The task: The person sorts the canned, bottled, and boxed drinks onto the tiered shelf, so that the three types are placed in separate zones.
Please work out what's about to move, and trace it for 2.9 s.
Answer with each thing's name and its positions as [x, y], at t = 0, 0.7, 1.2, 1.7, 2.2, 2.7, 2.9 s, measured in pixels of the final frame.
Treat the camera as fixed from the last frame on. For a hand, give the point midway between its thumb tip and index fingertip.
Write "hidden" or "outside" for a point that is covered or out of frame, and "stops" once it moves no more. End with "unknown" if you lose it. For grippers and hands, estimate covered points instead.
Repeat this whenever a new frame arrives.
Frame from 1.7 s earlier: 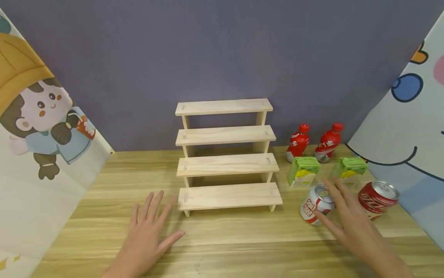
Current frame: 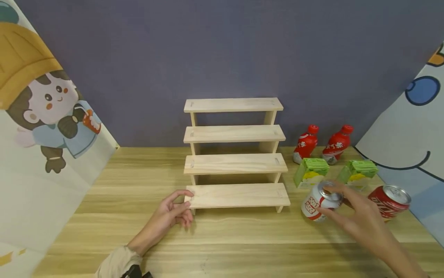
white Coca-Cola can: [321, 202] [312, 179] [307, 169] [295, 153] [276, 129] [268, 108] [264, 103]
right hand: [327, 203] [319, 182] [315, 172] [297, 154] [281, 127] [270, 102] [265, 96]

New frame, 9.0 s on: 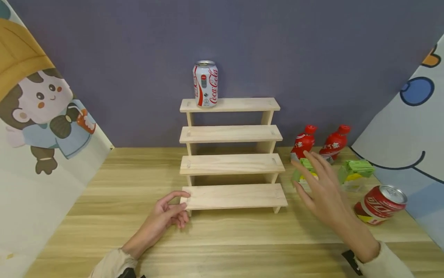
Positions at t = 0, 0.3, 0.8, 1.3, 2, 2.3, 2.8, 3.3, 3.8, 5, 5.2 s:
red Coca-Cola can: [380, 205] [380, 205] [380, 205] [380, 205] [380, 205] [380, 205] [375, 204] [375, 204] [372, 202] [358, 186] [355, 180]
right hand: [297, 172] [313, 177] [353, 184] [389, 184] [386, 196] [388, 198] [391, 199] [389, 198] [383, 195] [371, 179] [367, 176]

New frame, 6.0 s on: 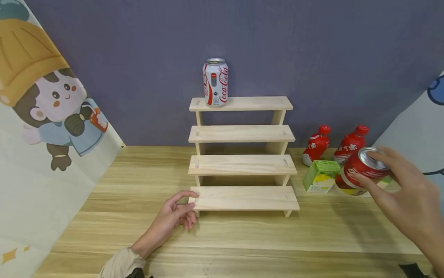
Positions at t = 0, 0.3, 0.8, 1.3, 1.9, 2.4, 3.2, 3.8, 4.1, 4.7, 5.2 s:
red Coca-Cola can: [361, 171] [353, 162] [333, 142] [316, 130] [302, 107] [289, 87] [277, 81] stops
right hand: [367, 168] [357, 159] [338, 140] [320, 124] [304, 97] [289, 74] [274, 64] [273, 65] [273, 65] [281, 71] [288, 85]

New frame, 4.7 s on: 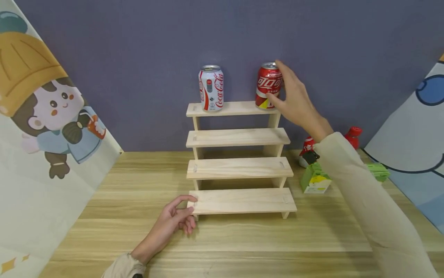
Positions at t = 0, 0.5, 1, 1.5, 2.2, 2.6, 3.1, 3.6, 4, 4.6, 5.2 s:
right hand: [274, 76] [281, 89] [289, 102] [294, 116] [304, 140] [309, 151] [317, 157] [319, 165] [323, 171] stops

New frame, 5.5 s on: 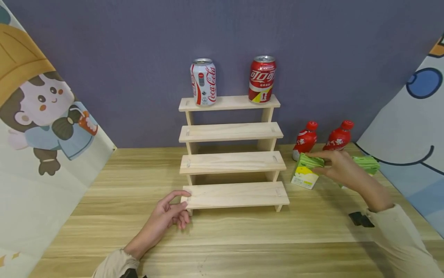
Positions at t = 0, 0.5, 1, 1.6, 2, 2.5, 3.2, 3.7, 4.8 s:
green and yellow drink carton: [307, 171] [307, 171] [305, 170] [305, 164] [305, 165] [306, 161] [303, 153] [297, 148] [258, 131]
right hand: [313, 164] [312, 165] [310, 165] [311, 160] [311, 160] [312, 156] [310, 150] [303, 146] [263, 126]

